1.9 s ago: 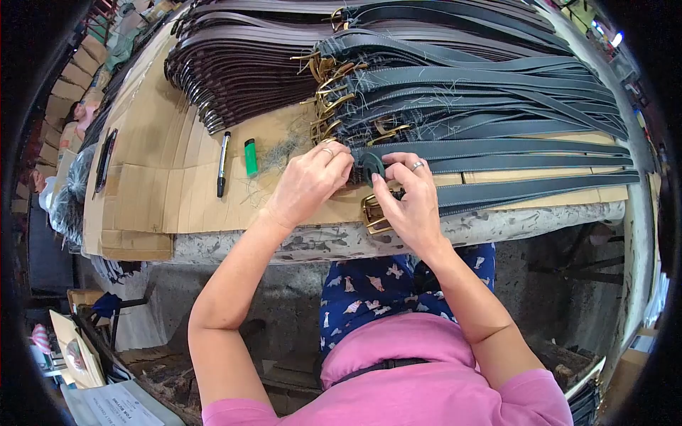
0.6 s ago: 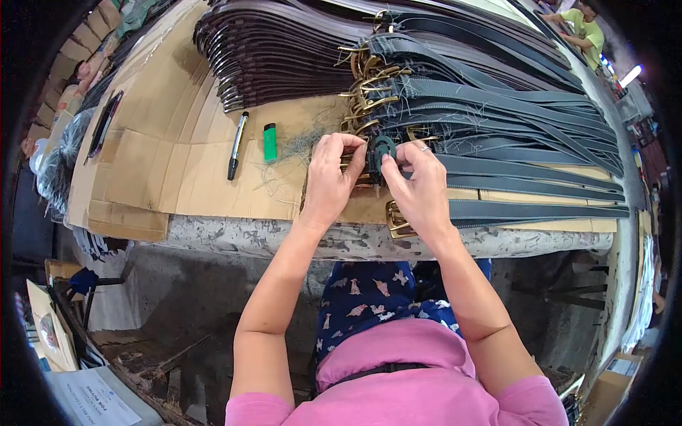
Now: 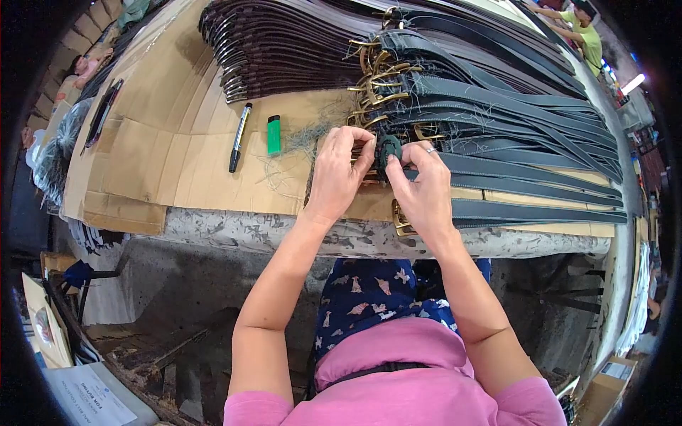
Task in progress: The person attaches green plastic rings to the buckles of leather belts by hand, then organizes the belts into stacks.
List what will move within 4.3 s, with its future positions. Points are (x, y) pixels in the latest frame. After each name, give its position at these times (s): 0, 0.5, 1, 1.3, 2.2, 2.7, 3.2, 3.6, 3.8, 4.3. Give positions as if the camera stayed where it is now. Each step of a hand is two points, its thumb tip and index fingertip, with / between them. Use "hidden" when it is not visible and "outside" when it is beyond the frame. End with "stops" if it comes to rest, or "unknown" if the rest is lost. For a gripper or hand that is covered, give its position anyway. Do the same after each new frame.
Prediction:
green spiral coil ring: (390, 150) (412, 143) (263, 224) (197, 265) (222, 211) (430, 140) (403, 147) (393, 152) (390, 153) (401, 152)
dark gray belt with brass buckle: (506, 185) (513, 186) (497, 176) (492, 175) (522, 181) (527, 182) (535, 189) (533, 190) stops
left hand: (371, 145)/(365, 137) (366, 160)/(364, 136) (377, 182)/(370, 153) (380, 176)/(373, 147) (373, 176)/(374, 147) (355, 142)/(358, 138) (373, 146)/(367, 140) (372, 146)/(365, 143) (373, 145)/(363, 144) (376, 167)/(371, 156)
right hand: (392, 159)/(403, 166) (415, 152)/(418, 155) (281, 215)/(275, 196) (203, 253)/(200, 241) (239, 202)/(234, 187) (435, 149)/(428, 157) (411, 154)/(414, 161) (401, 159)/(409, 164) (399, 159)/(407, 164) (411, 159)/(413, 162)

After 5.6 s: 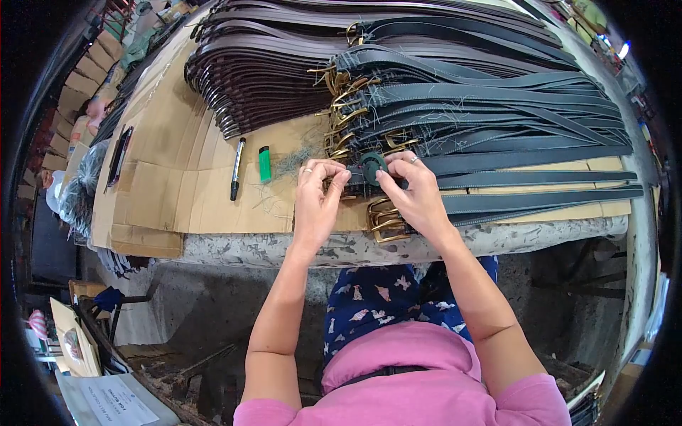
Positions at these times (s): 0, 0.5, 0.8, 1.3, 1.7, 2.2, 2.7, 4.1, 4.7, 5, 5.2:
green spiral coil ring: (372, 168) (362, 179) (361, 181) (385, 174) (379, 180) (376, 181) (428, 159) (563, 152) (582, 173) (606, 166) (606, 171)
dark gray belt with brass buckle: (499, 179) (499, 178) (498, 179) (498, 179) (499, 178) (501, 178) (498, 178) (516, 186) (518, 182) (512, 175) (526, 181)
left hand: (347, 172)/(340, 176) (340, 173)/(339, 178) (339, 173)/(338, 177) (365, 200)/(350, 192) (353, 187)/(349, 185) (347, 180)/(343, 177) (356, 193)/(349, 167) (342, 222)/(353, 253) (357, 206)/(350, 177) (424, 184)/(413, 157) (433, 202)/(421, 175)
right hand: (381, 175)/(389, 176) (371, 188)/(379, 187) (371, 191)/(381, 191) (393, 180)/(402, 183) (387, 187)/(396, 187) (386, 189)/(394, 188) (435, 167)/(427, 172) (564, 157)/(557, 158) (583, 176)/(578, 178) (603, 171)/(598, 168) (608, 175)/(603, 172)

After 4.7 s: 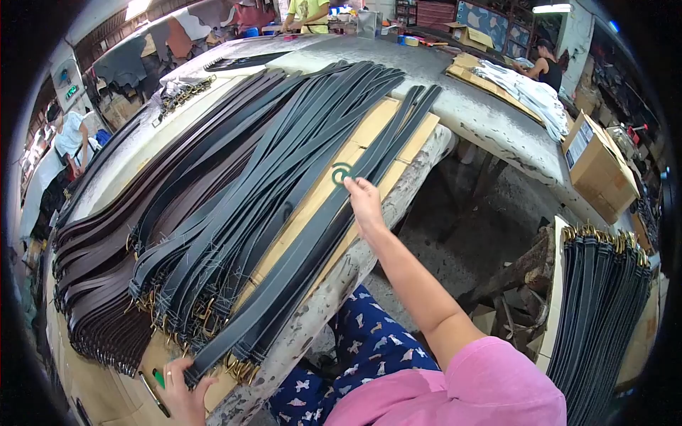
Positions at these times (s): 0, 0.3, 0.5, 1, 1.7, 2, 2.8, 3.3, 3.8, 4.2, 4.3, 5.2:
green spiral coil ring: (341, 175) (367, 133) (374, 133) (362, 169) (362, 171) (361, 171) (284, 233) (242, 325) (293, 213) (431, 42) (441, 22) (411, 202)
dark gray belt with brass buckle: (304, 243) (296, 243) (313, 231) (303, 245) (303, 245) (303, 245) (303, 245) (277, 251) (262, 264) (301, 245) (313, 238) (307, 236)
dark gray belt with brass buckle: (263, 240) (263, 240) (263, 240) (263, 240) (263, 240) (263, 240) (247, 262) (225, 277) hidden hidden hidden hidden
left hand: (210, 378)/(187, 367) (219, 340)/(198, 331) (242, 338)/(220, 330) unknown
right hand: (344, 176)/(342, 182) (369, 139)/(364, 142) (376, 135)/(374, 137) (370, 174)/(364, 174) (367, 177)/(363, 174) (368, 178)/(363, 173) (292, 239)/(285, 242) (249, 324)/(251, 327) (302, 208)/(288, 204) (429, 44)/(431, 30) (437, 33)/(438, 19) (404, 199)/(396, 192)

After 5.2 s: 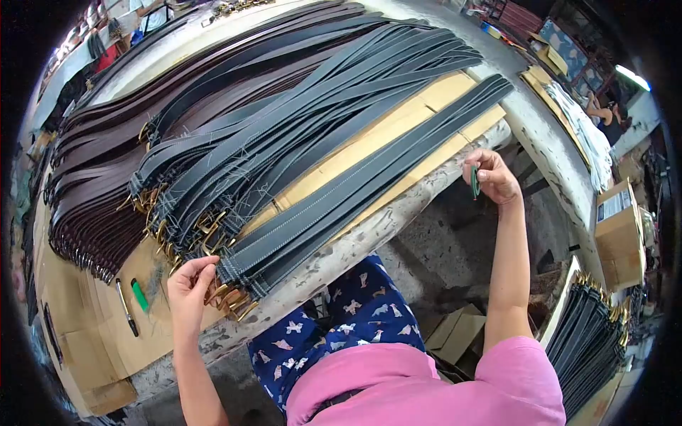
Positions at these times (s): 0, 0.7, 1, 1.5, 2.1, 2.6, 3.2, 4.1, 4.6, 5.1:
green spiral coil ring: (474, 181) (426, 177) (288, 218) (245, 251) (244, 253) (249, 253) (237, 266) (238, 274) (249, 258) (260, 253)
dark gray belt with brass buckle: (357, 174) (345, 182) (347, 181) (346, 184) (340, 189) (330, 192) (324, 196) (325, 197) (330, 193) (342, 185)
left hand: (210, 265)/(215, 261) (218, 250)/(223, 249) (230, 246)/(228, 246) (225, 248)/(224, 251) (225, 248)/(223, 251) (181, 260)/(172, 254) (219, 273)/(216, 274) (221, 270)/(217, 272) (196, 265)/(191, 257) (228, 262)/(229, 258)
right hand: (469, 175)/(463, 165) (432, 178)/(430, 174) (297, 223)/(296, 228) (253, 255)/(265, 255) (252, 257)/(263, 255) (258, 258)/(266, 259) (247, 271)/(255, 269) (247, 279)/(258, 277) (255, 264)/(265, 265) (267, 259)/(277, 259)

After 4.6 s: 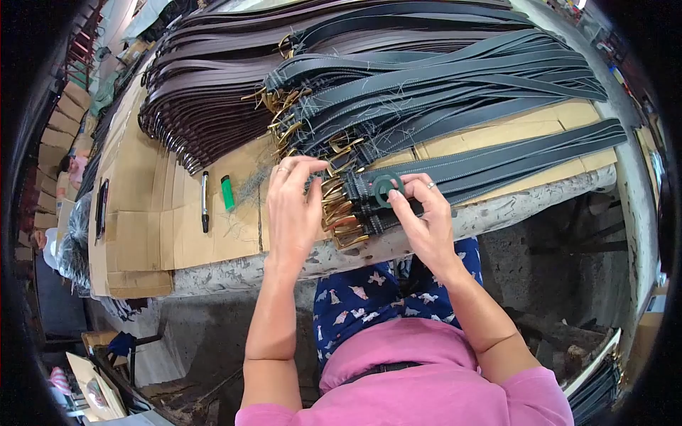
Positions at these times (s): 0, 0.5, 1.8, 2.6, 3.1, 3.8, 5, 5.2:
green spiral coil ring: (388, 189) (399, 188) (386, 196) (365, 179) (361, 179) (370, 176) (374, 161) (371, 162)
dark gray belt with brass buckle: (490, 158) (500, 155) (495, 158) (482, 159) (474, 159) (477, 157) (489, 145) (485, 147)
left hand: (324, 176)/(322, 166) (358, 186)/(359, 183) (356, 192)/(357, 188) (340, 181)/(336, 179) (340, 181)/(336, 180) (315, 178)/(309, 169) (342, 180)/(338, 176) (338, 174)/(334, 175)
right hand: (393, 196)/(401, 201) (405, 197)/(413, 200) (393, 206)/(403, 208) (373, 184)/(383, 189) (365, 181)/(378, 188) (375, 177)/(385, 184) (379, 164)/(384, 178) (377, 166)/(383, 180)

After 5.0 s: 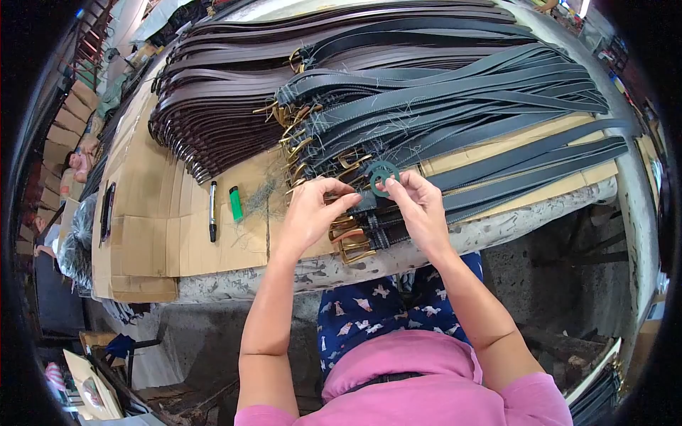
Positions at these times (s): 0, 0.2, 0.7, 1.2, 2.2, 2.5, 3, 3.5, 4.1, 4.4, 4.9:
green spiral coil ring: (383, 178) (380, 179) (363, 193) (366, 191) (379, 192) (378, 193) (367, 207) (374, 204) (386, 201) (382, 206) (389, 201)
left hand: (351, 196)/(347, 191) (347, 190)/(342, 190) (342, 187)/(337, 193) (334, 186)/(329, 187) (355, 200)/(347, 202) (355, 201)/(348, 202) (341, 207)/(336, 209) (324, 202)/(318, 194) (362, 207)/(357, 203) (359, 206)/(354, 203) (323, 190)/(320, 184)
right hand: (387, 181)/(392, 194) (385, 183)/(390, 196) (370, 196)/(379, 199) (375, 191)/(383, 199) (385, 195)/(395, 199) (384, 194)/(395, 199) (375, 213)/(387, 214) (382, 209)/(392, 212) (395, 206)/(402, 209) (391, 212)/(400, 212) (398, 209)/(406, 210)

